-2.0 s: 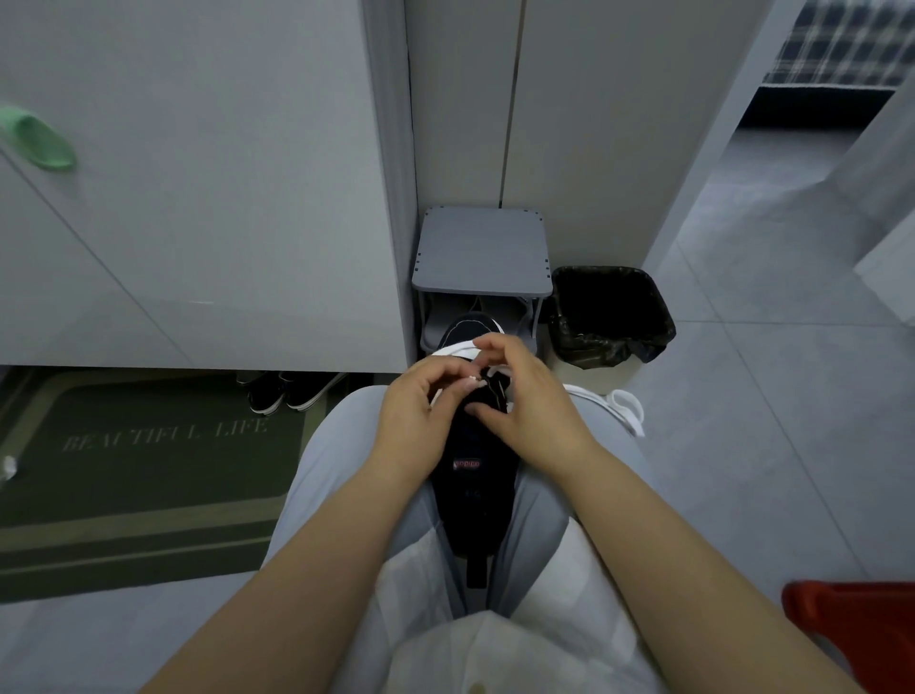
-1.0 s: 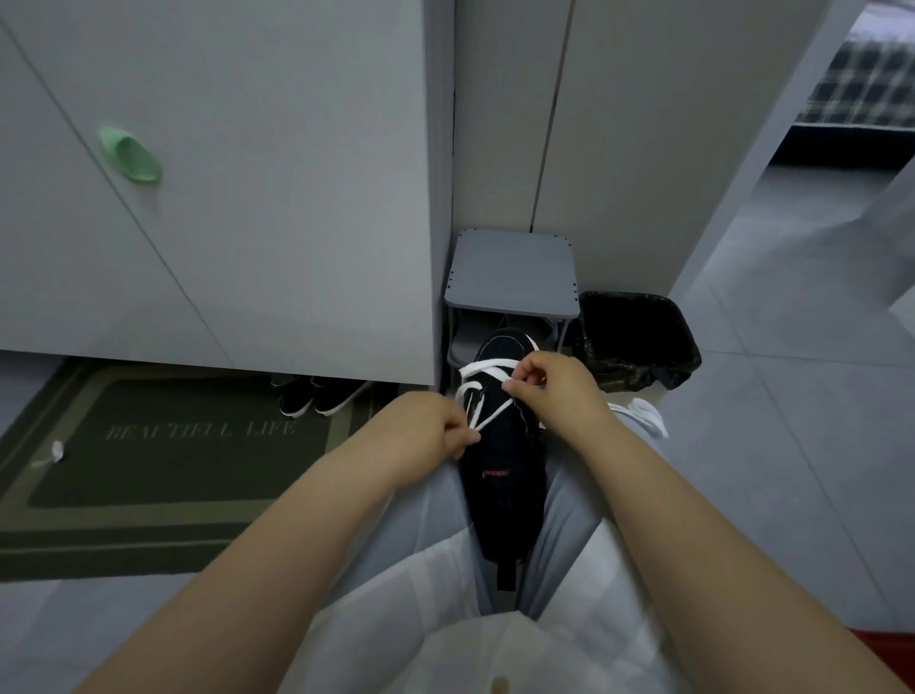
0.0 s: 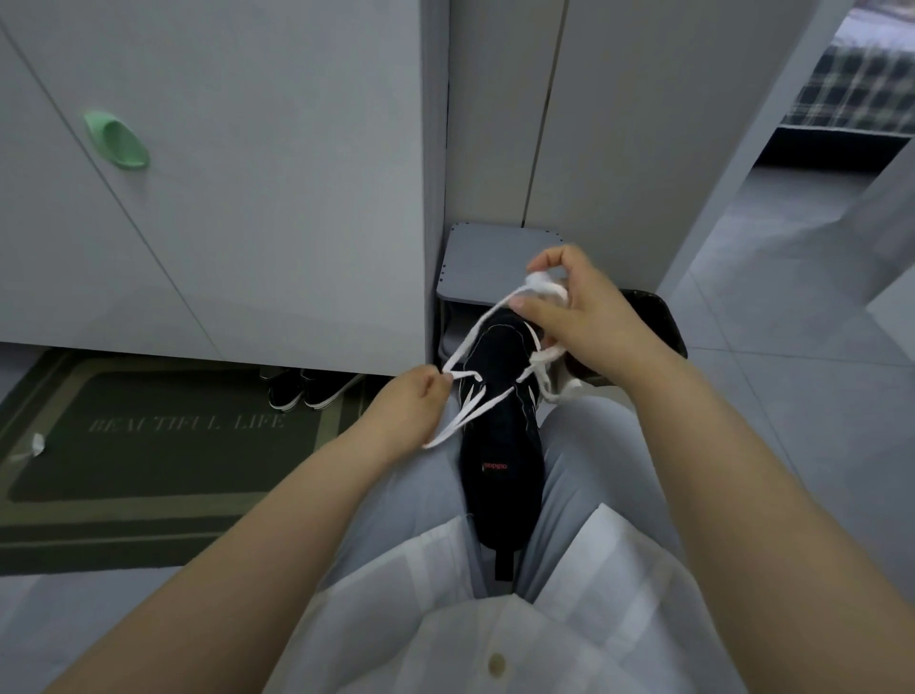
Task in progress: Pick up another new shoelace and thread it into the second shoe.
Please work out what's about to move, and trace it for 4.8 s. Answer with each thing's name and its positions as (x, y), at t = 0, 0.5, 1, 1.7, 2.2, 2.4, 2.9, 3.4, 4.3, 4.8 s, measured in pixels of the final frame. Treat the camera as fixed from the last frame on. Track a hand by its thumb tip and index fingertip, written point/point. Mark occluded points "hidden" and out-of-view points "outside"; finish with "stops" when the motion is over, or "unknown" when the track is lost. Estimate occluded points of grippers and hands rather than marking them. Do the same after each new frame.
white shoelace: (500, 343) (540, 365) (515, 374) (504, 366) (561, 329) (531, 359) (520, 373) (503, 389) (510, 382) (517, 385)
left hand: (450, 372)/(437, 400) (501, 415)/(477, 427) (465, 393)/(453, 423) (469, 390)/(446, 403) (496, 409)/(475, 428) (510, 415)/(530, 435) (510, 411)/(525, 429) (485, 408)/(497, 450) (515, 465)/(486, 473) (468, 386)/(455, 416)
right hand: (511, 295)/(523, 273) (582, 320)/(596, 347) (529, 326)/(563, 357) (520, 297)/(551, 305) (572, 155)/(595, 198) (507, 261)/(521, 293) (494, 344)/(513, 349) (503, 389)/(528, 363) (516, 361)/(544, 374) (552, 301)/(559, 326)

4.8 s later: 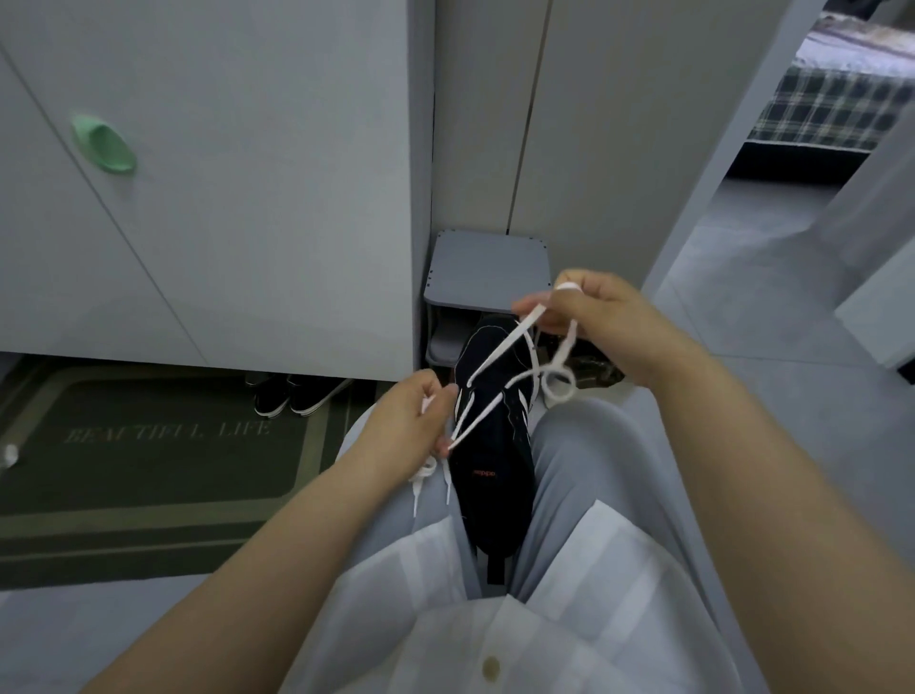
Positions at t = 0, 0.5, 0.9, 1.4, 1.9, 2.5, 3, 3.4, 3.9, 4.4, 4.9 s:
white shoelace: (503, 381) (515, 362) (504, 386) (489, 395) (498, 382) (484, 401) (474, 389) (489, 386) (486, 402) (484, 402) (477, 405)
left hand: (456, 382)/(443, 412) (491, 402)/(475, 403) (508, 458)/(485, 467) (451, 358)/(462, 407) (479, 414)/(452, 437) (462, 469)/(428, 494) (448, 379)/(469, 377) (486, 382)/(464, 410) (507, 429)/(485, 454) (507, 437)/(492, 451) (474, 434)/(448, 451)
right hand: (536, 299)/(542, 322) (503, 296)/(542, 310) (503, 330)/(508, 349) (525, 355)/(540, 366) (547, 346)/(542, 360) (504, 384)/(506, 366) (509, 358)/(503, 365) (512, 364)/(508, 364) (502, 374)/(508, 380) (512, 372)/(502, 363) (499, 383)/(509, 374)

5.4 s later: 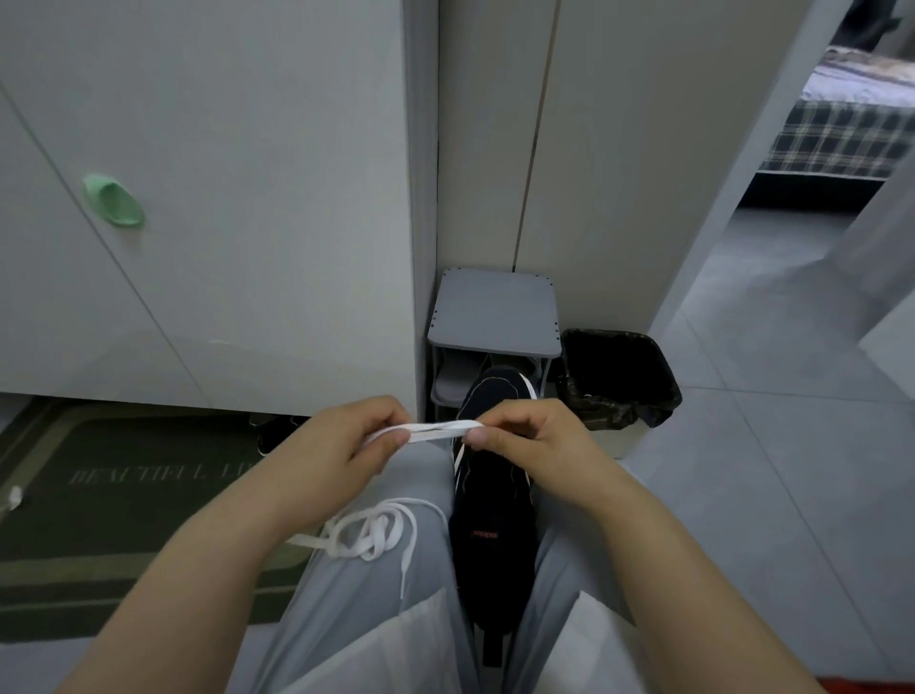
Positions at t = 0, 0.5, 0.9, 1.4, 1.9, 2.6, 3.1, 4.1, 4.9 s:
white shoelace: (433, 434) (457, 436) (482, 501) (486, 453) (498, 458) (497, 456) (493, 438) (500, 437) (503, 438)
left hand: (412, 424)/(414, 443) (369, 420)/(394, 430) (531, 430)/(524, 467) (398, 381)/(414, 407) (457, 426)/(468, 449) (508, 487)/(490, 437) (432, 401)/(433, 396) (512, 454)/(512, 441) (518, 458)/(518, 446)
right hand: (463, 431)/(459, 439) (592, 376)/(591, 426) (501, 454)/(487, 414) (586, 457)/(568, 446) (608, 422)/(602, 418) (522, 490)/(512, 482) (541, 433)/(533, 438) (533, 442)/(525, 446) (525, 449)/(521, 447)

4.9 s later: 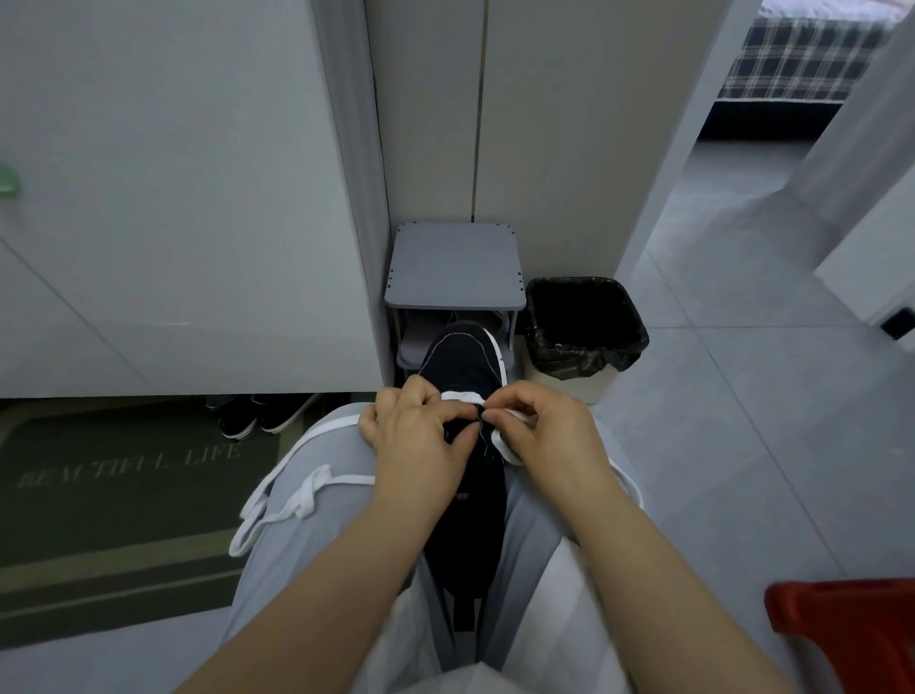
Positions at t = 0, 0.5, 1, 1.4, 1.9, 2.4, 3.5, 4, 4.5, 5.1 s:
white shoelace: (460, 401) (451, 412) (452, 421) (461, 411) (453, 415) (451, 411) (449, 413) (437, 420) (426, 427) (414, 436)
left hand: (479, 419)/(478, 408) (446, 452)/(445, 458) (415, 397)/(422, 417) (419, 412)/(404, 459) (424, 444)/(405, 454) (410, 395)/(395, 406) (430, 427)/(416, 440) (350, 387)/(349, 427) (374, 453)/(351, 480) (403, 414)/(402, 399)
right hand: (484, 410)/(480, 408) (456, 403)/(483, 412) (466, 379)/(487, 398) (506, 381)/(506, 392) (452, 442)/(497, 432) (558, 315)/(556, 349) (547, 387)/(538, 415) (484, 416)/(482, 414) (460, 441)/(475, 385) (466, 437)/(469, 398)

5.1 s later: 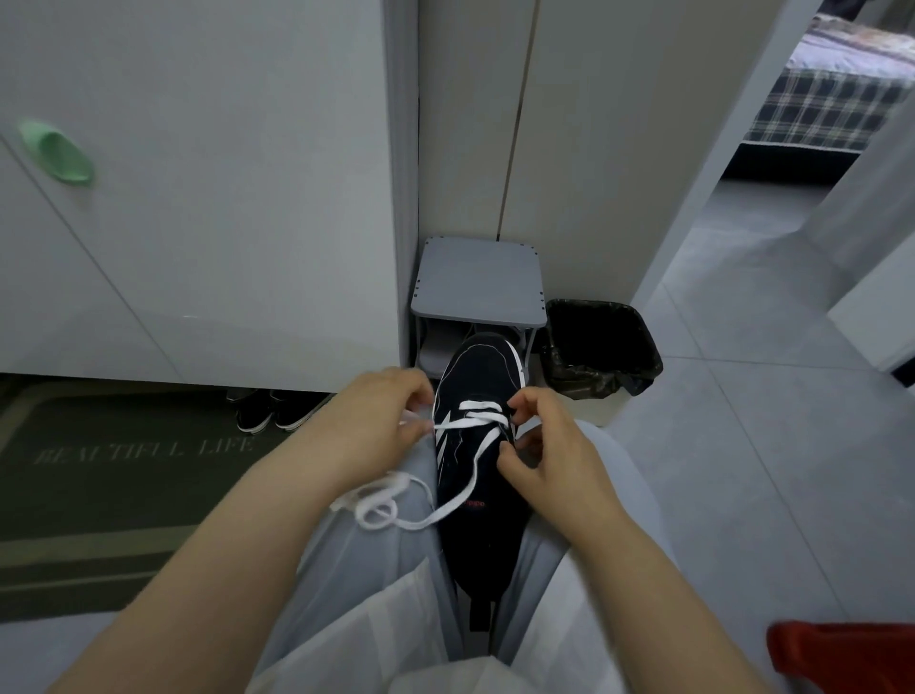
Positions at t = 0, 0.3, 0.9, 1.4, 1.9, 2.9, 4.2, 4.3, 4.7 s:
white shoelace: (446, 436) (422, 460) (432, 438) (440, 492) (447, 426) (455, 447) (430, 468) stops
left hand: (438, 415)/(437, 401) (437, 403)/(427, 417) (377, 321)/(396, 310) (523, 406)/(546, 377) (338, 343)/(349, 357) (471, 437)/(479, 434) (436, 410)/(438, 419) (439, 410)/(441, 420) (451, 419)/(452, 419)
right hand: (495, 442)/(501, 405) (489, 446)/(471, 437) (526, 401)/(514, 411) (500, 411)/(487, 410) (554, 405)/(536, 414) (503, 440)/(495, 438) (458, 426)/(460, 409) stops

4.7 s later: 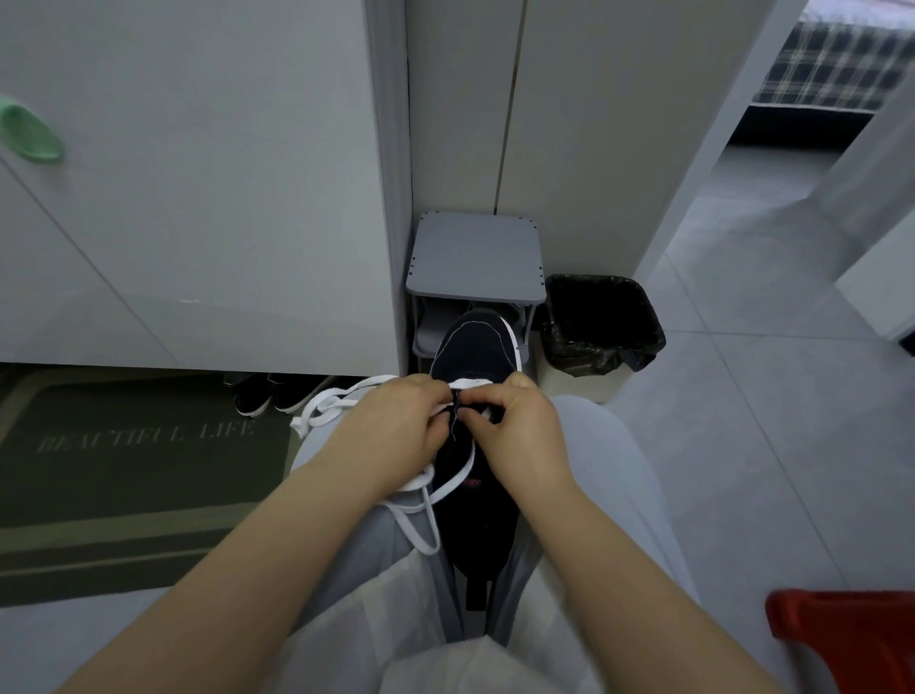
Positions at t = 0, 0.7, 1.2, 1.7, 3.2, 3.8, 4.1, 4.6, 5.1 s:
white shoelace: (429, 451) (458, 418) (454, 415) (477, 418) (461, 422) (458, 437) (455, 433) (499, 417) (501, 413)
left hand: (446, 400)/(448, 400) (471, 413)/(458, 373) (475, 413)/(448, 394) (458, 414)/(450, 398) (454, 376)/(455, 373) (429, 365)/(436, 379) (434, 368)/(418, 393) (481, 401)/(468, 398) (480, 427)/(456, 369)
right hand: (456, 403)/(450, 391) (584, 382)/(588, 398) (467, 411)/(474, 404) (560, 404)/(564, 408) (474, 404)/(478, 409) (473, 410)/(481, 413) (489, 391)/(491, 406) (605, 367)/(611, 394) (661, 366)/(650, 378)

